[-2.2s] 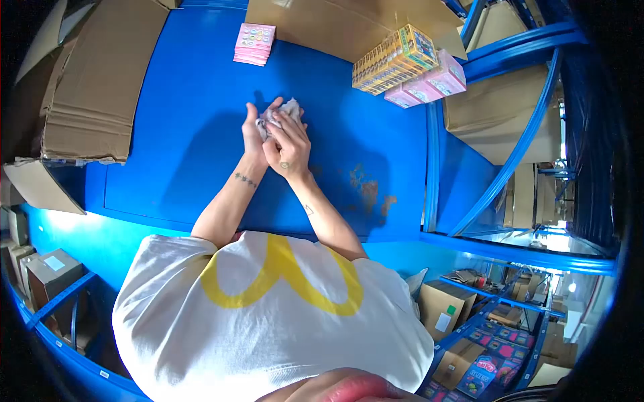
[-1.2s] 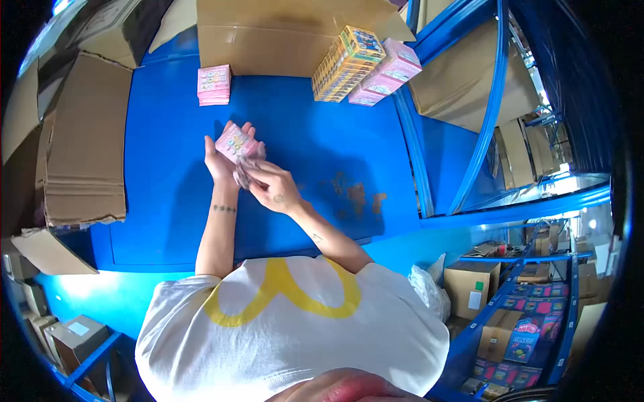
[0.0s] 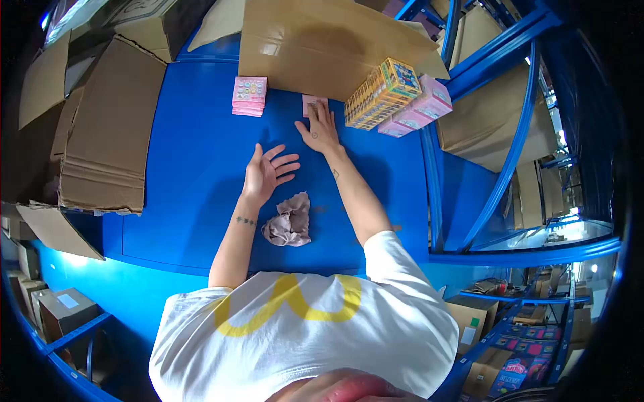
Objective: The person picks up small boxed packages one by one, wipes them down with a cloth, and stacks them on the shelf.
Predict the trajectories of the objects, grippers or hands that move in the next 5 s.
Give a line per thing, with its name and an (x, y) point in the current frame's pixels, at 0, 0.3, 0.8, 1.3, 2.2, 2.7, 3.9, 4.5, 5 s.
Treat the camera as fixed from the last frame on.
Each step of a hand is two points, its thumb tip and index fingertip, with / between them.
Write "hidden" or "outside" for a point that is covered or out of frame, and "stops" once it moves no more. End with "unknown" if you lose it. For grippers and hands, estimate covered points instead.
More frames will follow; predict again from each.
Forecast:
small flat pink box: (250, 90) (250, 90) (245, 91) (245, 130) (254, 150) (258, 160) (283, 154) hidden hidden
crumpled grey cloth: (289, 222) (289, 222) (289, 222) (289, 222) (276, 150) (285, 183) (336, 174) (259, 153) (277, 152)
left hand: (257, 142)/(284, 147) (260, 145)/(287, 149) (248, 149)/(268, 145) (224, 143)/(250, 129) (251, 147)/(281, 133) (233, 144)/(261, 127) (268, 148)/(288, 140) (242, 146)/(270, 133) (255, 143)/(285, 131)
right hand: (298, 121)/(308, 104) (297, 123)/(309, 106) (256, 101)/(252, 85) (257, 150)/(251, 129) (275, 167)/(269, 147) (282, 193)/(281, 172) (345, 176)/(356, 156) (257, 172)/(250, 161) (274, 162)/(269, 146)

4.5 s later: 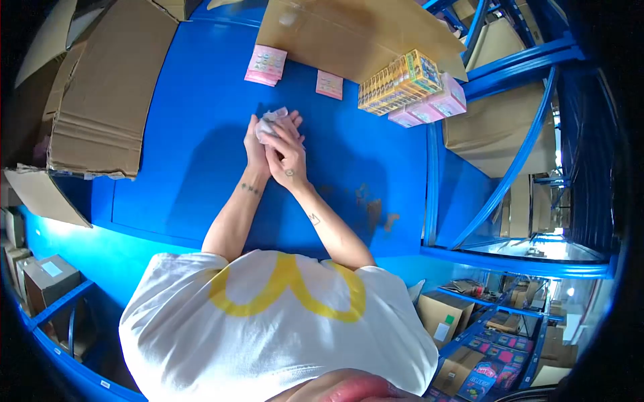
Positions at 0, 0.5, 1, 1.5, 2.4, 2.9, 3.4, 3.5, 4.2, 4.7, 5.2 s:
small flat pink box: hidden hidden (291, 134) (301, 133) (331, 82) stops
small flat pink box: (267, 60) (267, 60) (267, 60) (267, 60) (267, 60) (267, 60) (267, 60) (267, 60) (271, 60) (277, 132) hidden
crumpled grey cloth: (272, 124) (292, 125) (343, 138) (301, 185) (301, 185) (301, 185) (301, 185) (301, 185) (301, 185) (310, 191) (296, 145)
left hand: (254, 115)/(285, 105) (269, 113)/(301, 104) (273, 114)/(301, 109) (297, 135)/(290, 114) (285, 117)/(292, 110) (281, 117)/(290, 113) (282, 116)/(291, 112) (281, 117)/(291, 113) (251, 105)/(277, 96) (256, 108)/(286, 98) (265, 122)/(295, 110)
right hand: (267, 143)/(262, 130) (287, 134)/(285, 118) (341, 138)/(346, 128) (296, 155)/(312, 139) (320, 90)/(338, 85) (318, 91)/(334, 86) (316, 88)/(334, 80) (303, 86)/(318, 72) (290, 86)/(288, 70) (295, 197)/(291, 182) (277, 137)/(287, 123)

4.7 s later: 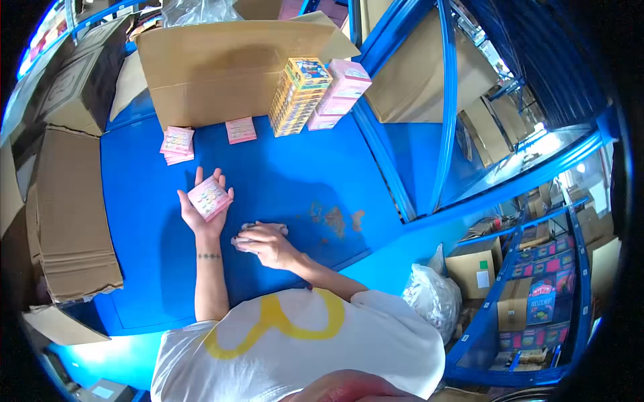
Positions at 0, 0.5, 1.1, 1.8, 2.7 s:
crumpled grey cloth: (259, 235) (228, 202) (233, 200) (232, 193) (242, 213)
left hand: (181, 189)/(201, 166) (195, 195)/(214, 172) (201, 190)/(219, 170) (206, 192)/(230, 172) (199, 191)/(219, 175)
right hand: (251, 246)/(239, 235) (211, 202)/(210, 188) (228, 214)/(214, 202) (231, 208)/(221, 188) (245, 225)/(240, 207)

